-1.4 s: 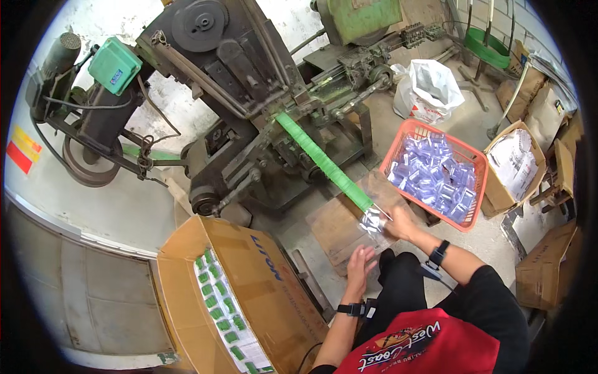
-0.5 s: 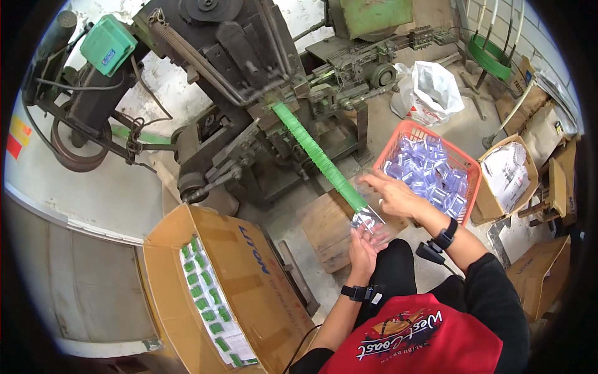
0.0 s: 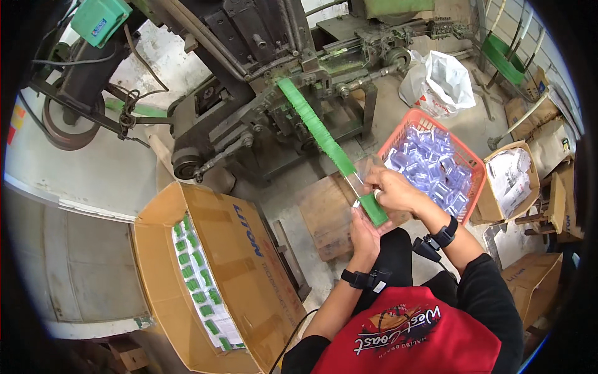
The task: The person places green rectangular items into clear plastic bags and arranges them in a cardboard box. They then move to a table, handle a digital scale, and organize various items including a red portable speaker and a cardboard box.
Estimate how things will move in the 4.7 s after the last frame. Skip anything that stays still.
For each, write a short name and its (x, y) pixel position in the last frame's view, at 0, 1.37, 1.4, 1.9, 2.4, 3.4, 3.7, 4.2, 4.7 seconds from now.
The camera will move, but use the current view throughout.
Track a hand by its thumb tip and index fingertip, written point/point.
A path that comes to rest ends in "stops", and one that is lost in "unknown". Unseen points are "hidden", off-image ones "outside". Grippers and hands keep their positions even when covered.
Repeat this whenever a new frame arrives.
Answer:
clear plastic blister tray: (374, 215) (201, 294) (200, 297) (238, 314) (242, 309) stops
bundle of green clips: (373, 209) (200, 296) (199, 298) (238, 314) (242, 309) stops
clear plastic blister tray: hidden hidden hidden (373, 202) (377, 199) (364, 203) (368, 206) (371, 219) (376, 216)
bundle of green clips: hidden hidden hidden hidden hidden hidden hidden (341, 164) (375, 212)
left hand: (352, 208)/(367, 199) (186, 284)/(198, 274) (181, 289)/(191, 279) (231, 304)/(233, 307) (231, 306)/(234, 309) (317, 228)/(325, 223) (349, 219)/(353, 219) (349, 214)/(369, 207) (353, 206)/(370, 201)
right hand: (376, 192)/(368, 190) (422, 226)/(417, 221) (421, 229)/(416, 224) (418, 233)/(414, 228) (417, 230)/(406, 224) (375, 206)/(375, 202) (379, 209)/(381, 205) (367, 169)/(344, 151) (382, 198)/(375, 195)

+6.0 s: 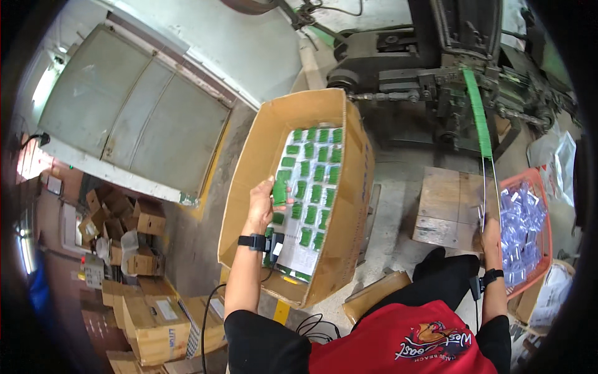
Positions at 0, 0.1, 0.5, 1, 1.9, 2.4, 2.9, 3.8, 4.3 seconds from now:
clear plastic blister tray: (280, 193) (279, 204) (286, 230) (291, 232) hidden hidden hidden hidden (274, 232)
bundle of green clips: (280, 193) (279, 204) (286, 230) (291, 232) hidden hidden hidden hidden (274, 232)
clear plastic blister tray: hidden (480, 213) (478, 216) (480, 211) (485, 190) (475, 226) (476, 224) (470, 267) (384, 234)
bundle of green clips: hidden hidden hidden hidden hidden (483, 148) (480, 219) (470, 266) (385, 234)
left hand: (270, 177)/(281, 181) (276, 191)/(282, 195) (286, 221)/(284, 223) (284, 226)/(281, 229) (479, 164)/(484, 166) (465, 216)/(475, 227) (470, 201)/(480, 208) (475, 247)/(479, 252) (377, 208)/(394, 211)
right hand: (487, 221)/(485, 216) (489, 221)/(487, 217) (488, 223)/(488, 219) (487, 221)/(489, 216) (496, 192)/(490, 199) (492, 157)/(486, 136) (491, 206)/(489, 202) (483, 265)/(486, 251) (487, 251)/(485, 244)

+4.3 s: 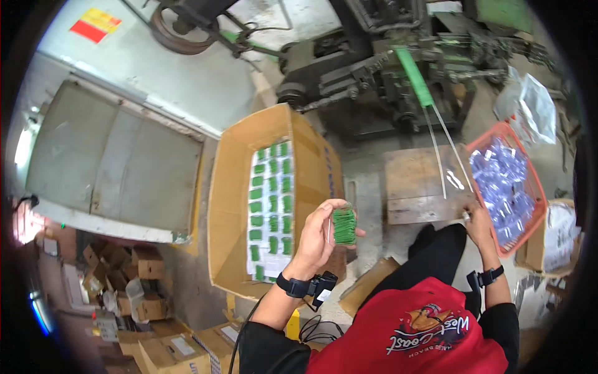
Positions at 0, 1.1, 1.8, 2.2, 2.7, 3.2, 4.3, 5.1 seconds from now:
clear plastic blister tray: (343, 226) (286, 255) (301, 281) (301, 278) (315, 281) hidden hidden hidden
bundle of green clips: (344, 226) (285, 256) (301, 281) (301, 278) (315, 281) hidden hidden hidden
clear plastic blister tray: (454, 180) hidden hidden hidden hidden hidden (436, 223) (446, 192)
bundle of green clips: hidden hidden hidden hidden hidden hidden (418, 95) (449, 183)
left hand: (329, 205)/(347, 204) (283, 247)/(286, 247) (302, 274)/(302, 272) (301, 274)/(300, 273) (308, 285)/(309, 284) (263, 239)/(269, 238) (423, 200)/(440, 201) (434, 178)/(452, 182)
right hand: (470, 216)/(466, 210) (473, 197)/(474, 186) (475, 186)/(476, 173) (478, 184)/(481, 178) (481, 186)/(480, 180) (469, 198)/(469, 194) (468, 144)/(452, 113) (455, 164)/(449, 157)

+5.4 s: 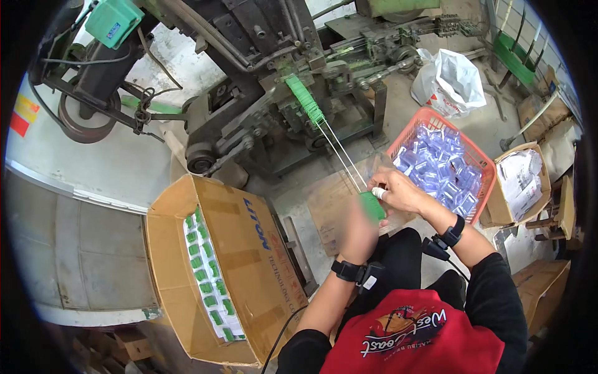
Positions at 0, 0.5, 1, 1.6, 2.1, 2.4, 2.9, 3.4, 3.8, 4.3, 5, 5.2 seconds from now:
clear plastic blister tray: (373, 210) (380, 210) (269, 262) (255, 312) (274, 318) (273, 316) hidden hidden hidden hidden hidden hidden
bundle of green clips: (372, 207) (380, 209) (270, 263) (254, 313) (273, 318) (273, 316) hidden hidden hidden hidden hidden hidden
stack of clear blister trays: hidden hidden hidden hidden hidden hidden hidden hidden (440, 174) (404, 179) (374, 200) (371, 202)
left hand: (353, 197)/(373, 195) (369, 191)/(382, 193) (246, 239)/(272, 239) (245, 312)/(247, 304) (267, 322)/(264, 321) (261, 323)/(263, 325) (160, 301)/(160, 293) (298, 330)/(302, 322) (298, 315)/(309, 311) (322, 295)/(327, 294) (327, 298)/(333, 297) (330, 298)/(336, 296)
right hand: (377, 190)/(373, 187) (389, 200)/(380, 192) (446, 208)/(441, 198) (438, 221)/(432, 214) (439, 222)/(426, 216) (434, 232)/(425, 220) (464, 221)/(463, 215) (446, 184)/(448, 179) (443, 182)/(445, 175) (411, 185)/(408, 172) (383, 198)/(381, 192) (380, 207)/(379, 201)

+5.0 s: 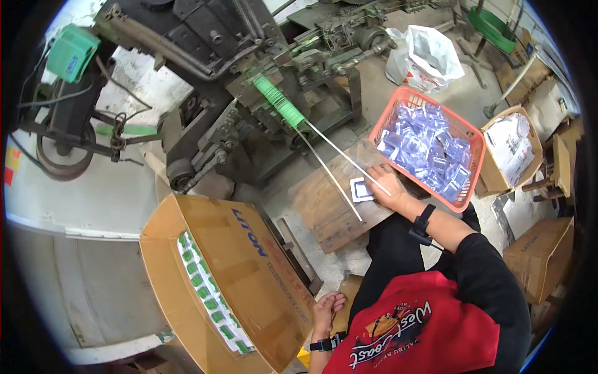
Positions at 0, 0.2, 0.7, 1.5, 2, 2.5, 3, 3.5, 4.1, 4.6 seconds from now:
clear plastic blister tray: hidden hidden (359, 207) (360, 221) (372, 207) (365, 198) (390, 242) (366, 259) (362, 258) (215, 313)
bundle of green clips: hidden hidden hidden (297, 110) (338, 164) (363, 195) (389, 241) (366, 258) (361, 258) (216, 312)
left hand: (332, 296)/(338, 293) (336, 295)/(341, 292) (348, 234)/(350, 227) (338, 219)/(357, 212) (348, 203)/(367, 192) (346, 180)/(364, 175) (371, 226)/(387, 224) (355, 240)/(367, 238) (348, 243)/(360, 239) (195, 307)/(201, 301)
right hand: (372, 186)/(370, 180) (370, 196)/(369, 190) (370, 195)/(371, 193) (308, 109)/(287, 103) (336, 149)/(327, 144) (371, 187)/(362, 179) (409, 230)/(392, 221) (383, 245)/(374, 235) (384, 240)/(369, 231) (422, 229)/(409, 225)

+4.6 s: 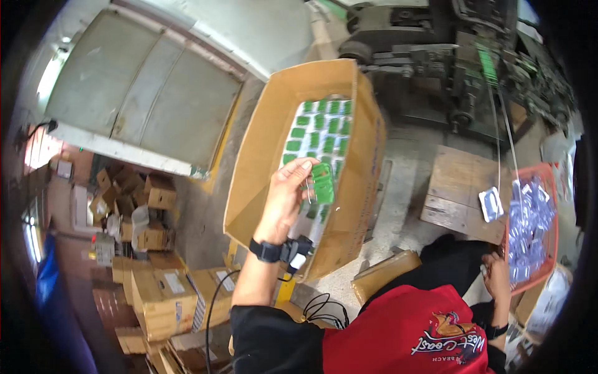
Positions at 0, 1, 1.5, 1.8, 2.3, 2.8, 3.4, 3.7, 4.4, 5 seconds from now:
clear plastic blister tray: (320, 183) (313, 249) hidden hidden hidden hidden hidden hidden hidden hidden
bundle of green clips: (322, 183) (313, 249) hidden hidden hidden hidden hidden hidden hidden hidden
clear plastic blister tray: hidden hidden hidden hidden hidden hidden (457, 219) (456, 216) (418, 171) (444, 174)
left hand: (309, 163)/(318, 163) (300, 245)/(301, 244) (290, 222)/(287, 223) (254, 170)/(256, 166) (422, 176)/(429, 174) (402, 166)/(411, 163) (451, 208)/(453, 198) (459, 213)/(461, 201) (403, 165)/(419, 153) (442, 165)/(448, 145)
right hand: (488, 273)/(486, 260) (488, 270)/(485, 264) (504, 255)/(505, 249) (501, 217)/(505, 204) (489, 214)/(492, 203) (497, 212)/(497, 206) (462, 227)/(461, 228) (454, 223)/(451, 223) (420, 250)/(421, 240) (417, 259)/(414, 250)

